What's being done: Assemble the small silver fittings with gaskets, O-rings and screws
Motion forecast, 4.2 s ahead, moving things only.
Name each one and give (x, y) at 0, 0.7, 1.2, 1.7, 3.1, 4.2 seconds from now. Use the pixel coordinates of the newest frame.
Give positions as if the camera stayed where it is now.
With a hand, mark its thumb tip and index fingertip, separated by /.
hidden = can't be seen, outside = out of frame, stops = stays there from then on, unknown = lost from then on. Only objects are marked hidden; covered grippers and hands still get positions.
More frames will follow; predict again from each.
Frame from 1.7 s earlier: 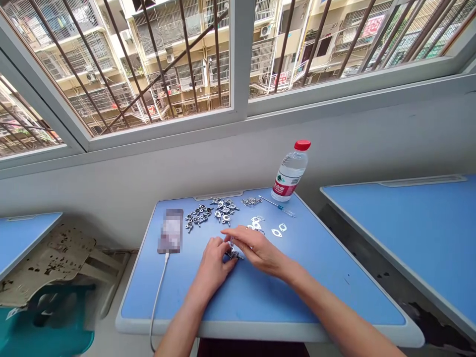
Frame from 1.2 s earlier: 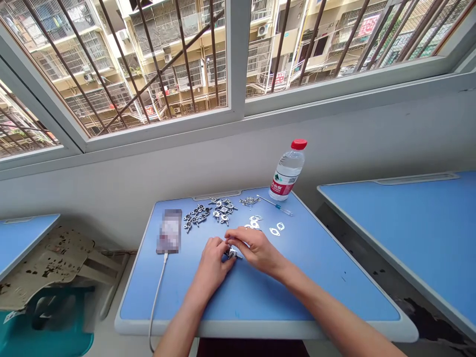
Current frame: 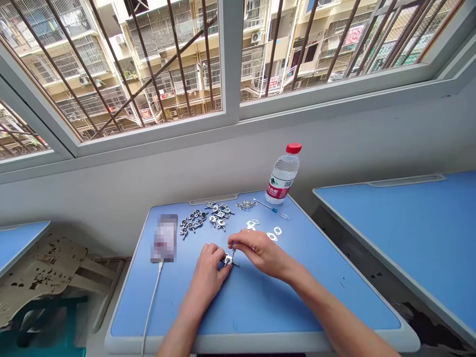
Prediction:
silver valve fitting: (228, 260) (228, 260) (226, 259) (212, 236) hidden hidden
thin metal screwdriver: (234, 253) (233, 254) (236, 249) (250, 226) (248, 230) (289, 226)
left hand: (226, 263)/(226, 267) (225, 263)/(226, 267) (222, 262)/(225, 265) (210, 238)/(211, 238) (187, 250)/(194, 247) (218, 271)/(240, 261)
right hand: (234, 242)/(230, 250) (233, 242)/(230, 252) (237, 235)/(233, 239) (258, 213)/(252, 214) (254, 218)/(250, 219) (283, 198)/(276, 198)

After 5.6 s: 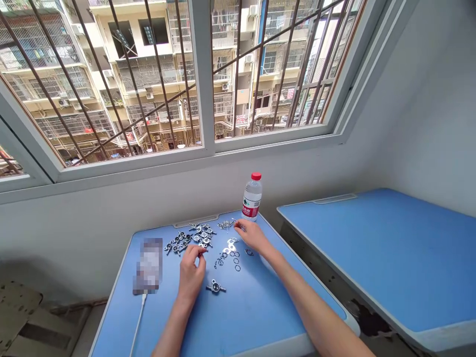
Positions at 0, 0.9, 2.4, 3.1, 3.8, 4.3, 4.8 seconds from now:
small silver valve lever: hidden hidden (227, 224) (209, 283) stops
left hand: (199, 256)/(207, 255) (196, 251)/(201, 250) (216, 298)/(225, 284) (205, 291)/(209, 288) (207, 292)/(214, 287) (205, 295)/(212, 276) (206, 294)/(210, 281)
right hand: (237, 228)/(234, 230) (229, 231)/(229, 231) (229, 227)/(228, 228) (220, 283)/(218, 291) (238, 236)/(238, 240) (247, 243)/(242, 244) (247, 246)/(243, 247)

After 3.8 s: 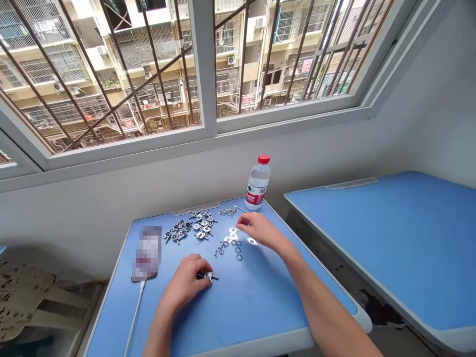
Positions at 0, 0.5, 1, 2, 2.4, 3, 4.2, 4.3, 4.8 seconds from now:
left hand: (205, 282)/(213, 277) (203, 286)/(210, 266) (204, 285)/(209, 271) (202, 283)/(208, 273) (202, 284)/(208, 276) (202, 282)/(207, 276) (192, 250)/(195, 248) stops
right hand: (240, 225)/(239, 230) (249, 232)/(244, 233) (249, 236)/(245, 236) (228, 260)/(226, 265) (220, 279)/(217, 289) (212, 268)/(211, 275) (255, 221)/(252, 224) (253, 224)/(254, 224) (252, 229)/(249, 233)

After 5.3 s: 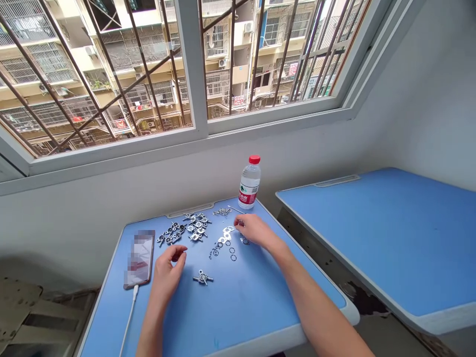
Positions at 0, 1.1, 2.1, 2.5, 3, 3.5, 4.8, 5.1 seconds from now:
oval silver gasket plate: hidden (229, 236) (200, 262) (206, 286) (203, 275) (202, 274) (207, 279) (206, 280)
left hand: (185, 253)/(187, 253) (184, 254)/(187, 253) (196, 258)/(196, 267) (192, 268)/(199, 269) (195, 273)/(205, 275) (195, 289)/(205, 276) (198, 283)/(205, 286) (199, 285)/(205, 283)
right hand: (238, 227)/(235, 229) (234, 236)/(237, 241) (206, 259)/(207, 266) (218, 281)/(215, 293) (209, 274)/(212, 283) (210, 268)/(212, 276) (219, 278)/(222, 285) (221, 278)/(222, 286)

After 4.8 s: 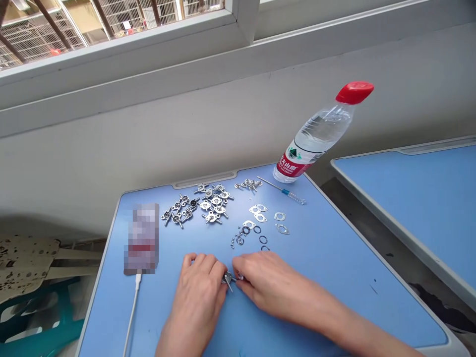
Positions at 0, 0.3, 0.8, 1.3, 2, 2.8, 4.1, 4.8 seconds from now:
right hand: (245, 276)/(250, 288) (248, 276)/(250, 290) (250, 277)/(251, 290) (247, 277)/(249, 288) (253, 237)/(244, 240) (257, 236)/(251, 245) (238, 251)/(234, 259) (226, 258)/(229, 276)

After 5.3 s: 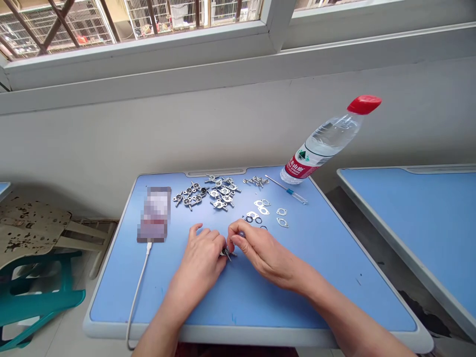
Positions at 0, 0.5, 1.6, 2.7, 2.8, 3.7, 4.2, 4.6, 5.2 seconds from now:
right hand: (234, 234)/(234, 247) (237, 243)/(232, 253) (241, 237)/(230, 235) (239, 236)/(228, 235) (238, 236)/(226, 230) (246, 238)/(226, 240) (235, 235)/(236, 247) (235, 239)/(230, 245) (238, 232)/(231, 233)

